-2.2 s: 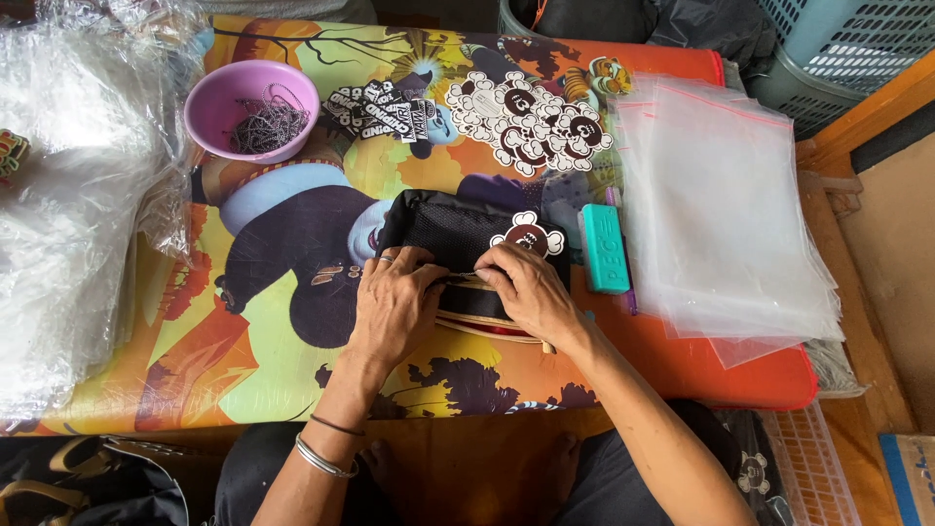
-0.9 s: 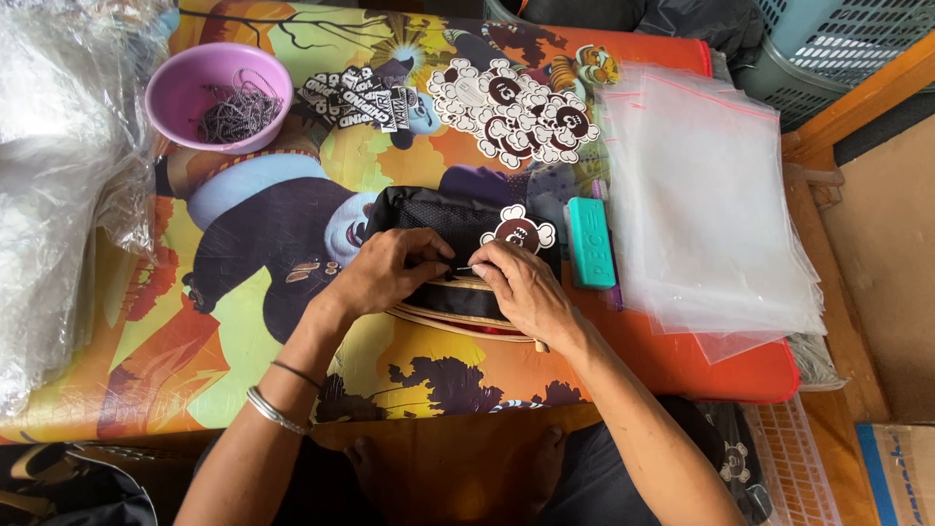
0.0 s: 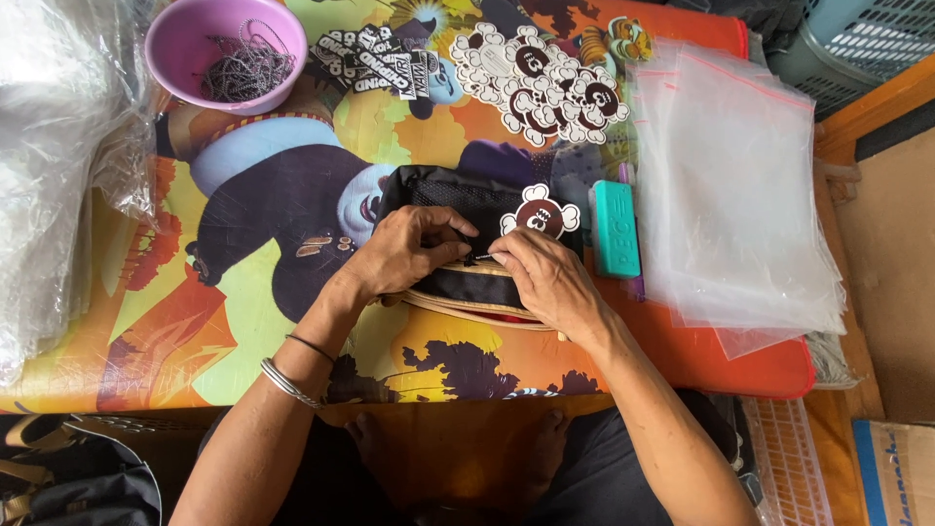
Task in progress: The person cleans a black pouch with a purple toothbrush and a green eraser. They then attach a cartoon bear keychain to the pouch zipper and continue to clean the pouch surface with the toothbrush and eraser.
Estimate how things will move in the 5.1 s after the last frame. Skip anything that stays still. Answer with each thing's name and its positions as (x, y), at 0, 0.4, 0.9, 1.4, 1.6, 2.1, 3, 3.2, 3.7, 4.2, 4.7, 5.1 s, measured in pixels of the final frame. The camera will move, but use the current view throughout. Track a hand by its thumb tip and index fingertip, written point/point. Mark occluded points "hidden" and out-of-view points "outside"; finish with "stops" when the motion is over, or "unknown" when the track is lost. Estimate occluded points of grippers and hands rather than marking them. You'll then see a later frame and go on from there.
left hand: (466, 253)/(477, 240) (467, 255)/(477, 241) (469, 254)/(477, 241) (471, 254)/(479, 241) (471, 254)/(479, 240) (472, 256)/(481, 241) (473, 280)/(474, 244) (471, 279)/(472, 240) (461, 267)/(462, 255) (464, 266)/(469, 253) stops

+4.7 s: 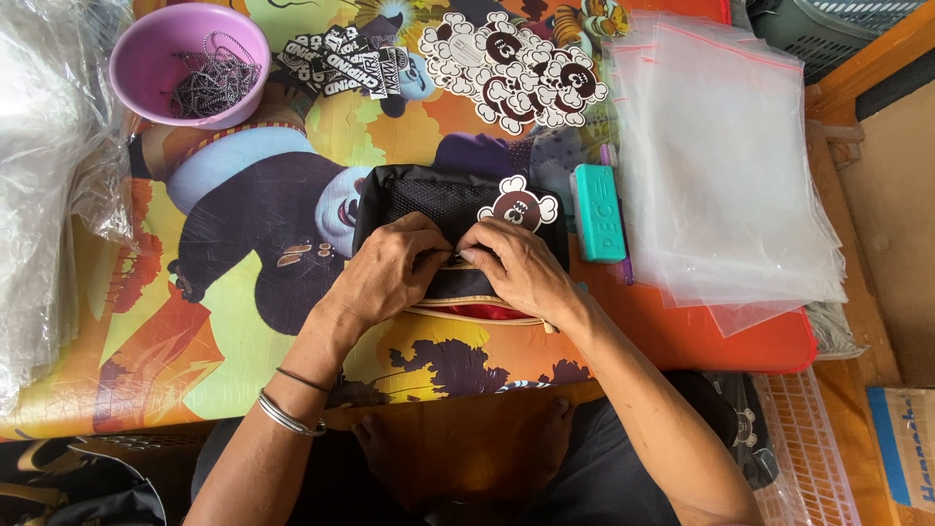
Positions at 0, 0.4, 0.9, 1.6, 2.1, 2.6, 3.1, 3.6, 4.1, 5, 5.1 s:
cartoon bear keychain tag: (517, 209) (517, 209) (517, 208) (487, 222) (474, 246) (456, 243) (455, 233) (462, 225) stops
left hand: (446, 257)/(450, 255) (445, 255)/(446, 254) (442, 254)/(442, 248) (457, 252)/(465, 251) (441, 247)/(450, 245) (422, 245)/(433, 246) (419, 236)/(426, 242) (422, 261)/(423, 258) (430, 259)/(426, 257) stops
right hand: (467, 252)/(464, 252) (466, 252)/(463, 251) (468, 249)/(462, 252) (465, 248)/(458, 242) (462, 269)/(447, 241) (441, 283)/(448, 272) (436, 265)/(439, 268) (462, 262)/(448, 261) (467, 255)/(447, 255) (450, 262)/(453, 257) (453, 257)/(455, 261)

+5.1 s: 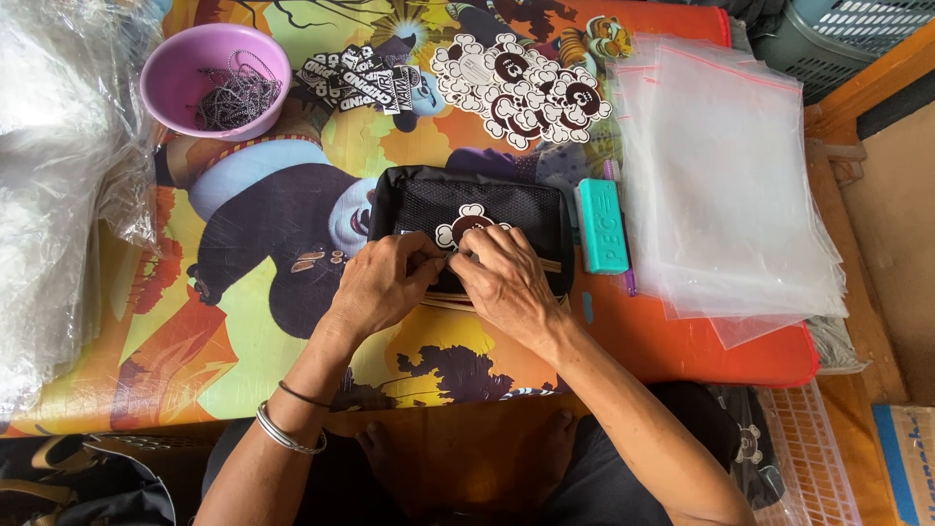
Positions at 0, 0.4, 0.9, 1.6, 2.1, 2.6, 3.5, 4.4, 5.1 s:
cartoon bear keychain tag: (472, 229) (469, 224) (466, 232) (471, 234) (482, 238) (499, 231) (491, 236) (484, 238) (483, 235)
left hand: (438, 265)/(439, 265) (436, 261)/(436, 263) (446, 258)/(449, 266) (452, 259)/(463, 271) (459, 270)/(463, 266) (464, 254)/(469, 253) (468, 271)/(476, 270) (425, 274)/(427, 279) (419, 264)/(427, 265)
right hand: (461, 266)/(463, 270) (465, 269)/(448, 249) (468, 267)/(462, 262) (458, 268)/(452, 270) (468, 247)/(465, 245) (472, 255)/(470, 249) (485, 264)/(487, 264) (508, 256)/(514, 259) (495, 254)/(487, 224)

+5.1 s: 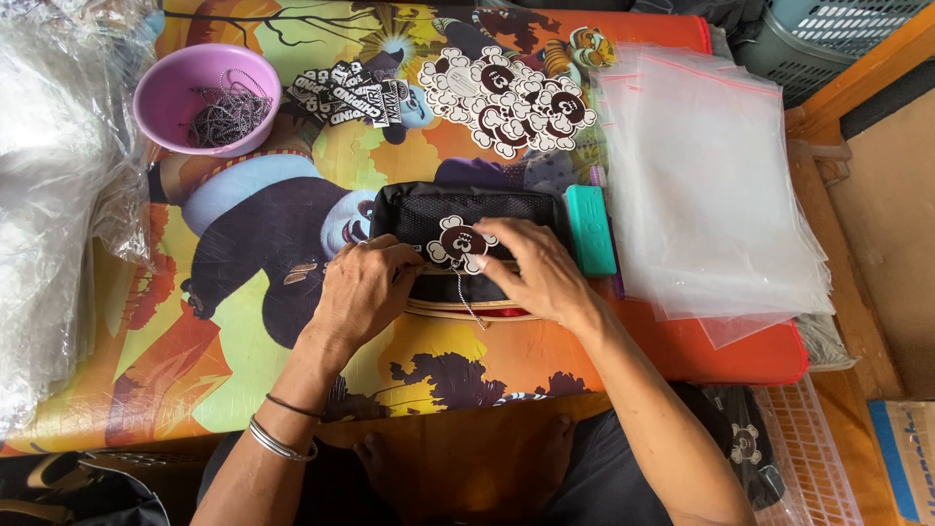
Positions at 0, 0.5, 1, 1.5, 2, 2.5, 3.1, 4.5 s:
black pouch with tan zippers: (470, 248) (470, 250) (470, 254) (470, 253) (467, 253) (464, 251) (452, 259) (466, 262)
cartoon bear keychain tag: (462, 243) (498, 247) stops
left hand: (410, 273)/(418, 273) (471, 282)/(427, 257) (426, 276)/(432, 261) (435, 279)/(429, 250) (406, 274)/(370, 223) (402, 264)/(348, 227) (365, 229)/(318, 186) (436, 268)/(437, 234)
right hand: (483, 261)/(476, 232) (477, 288)/(465, 227) (465, 294)/(478, 222) (483, 276)/(518, 210) (519, 272)/(542, 219) (529, 249)/(544, 211) (519, 247)/(524, 217) (583, 235)/(605, 202)

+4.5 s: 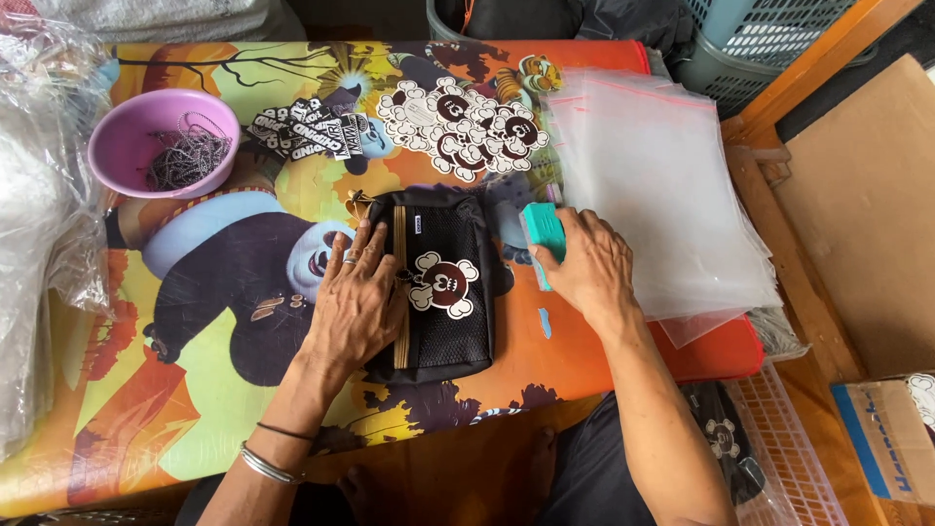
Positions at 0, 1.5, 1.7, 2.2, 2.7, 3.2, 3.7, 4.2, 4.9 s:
black pouch with tan zippers: (431, 285) (424, 285) (422, 286) (420, 285) (419, 288) (405, 291) (409, 291) (410, 295) (429, 296)
purple toothbrush: (557, 197) (566, 247) (564, 246) (447, 252) (448, 196) (434, 223) (417, 332) (435, 351) (500, 269)
left hand: (401, 293)/(400, 260) (449, 334)/(434, 281) (452, 344)/(440, 291) (449, 344)/(437, 293) (449, 342)/(436, 293) (408, 327)/(385, 255) (345, 354)/(363, 296) (372, 391)/(360, 299) (461, 353)/(439, 275)
right hand: (540, 251)/(558, 218) (569, 260)/(575, 240) (570, 268)/(567, 240) (488, 261)/(470, 254) (475, 212)/(468, 207) (459, 236)/(459, 225) (450, 329)/(443, 338) (470, 351)/(470, 356) (530, 287)/(523, 281)

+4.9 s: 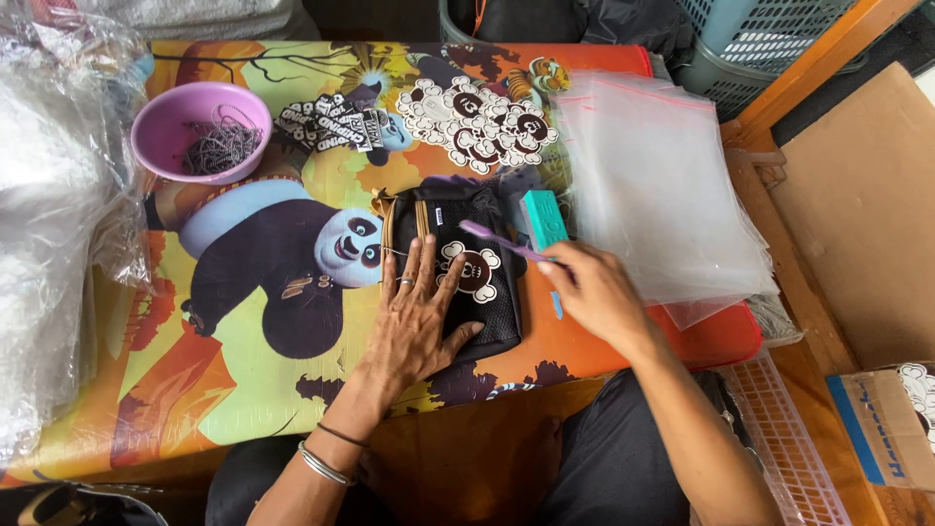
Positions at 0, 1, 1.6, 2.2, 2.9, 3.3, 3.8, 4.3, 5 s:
purple toothbrush: (519, 250) (545, 234) (485, 230) (512, 217) (558, 312) (574, 394) (531, 388) (586, 361) (544, 368)
left hand: (482, 326)/(463, 253) (489, 341)/(466, 265) (492, 337)/(467, 263) (490, 338)/(465, 263) (491, 337)/(463, 260) (482, 328)/(461, 256) (459, 300)/(457, 259) (451, 310)/(445, 256) (441, 296)/(445, 254)
right hand: (547, 265)/(540, 261) (581, 263)/(577, 256) (508, 250)/(507, 248) (538, 237)/(538, 237) (590, 339)/(586, 347) (589, 404)/(606, 417) (565, 409)/(560, 402) (618, 400)/(616, 390) (580, 400)/(573, 391)

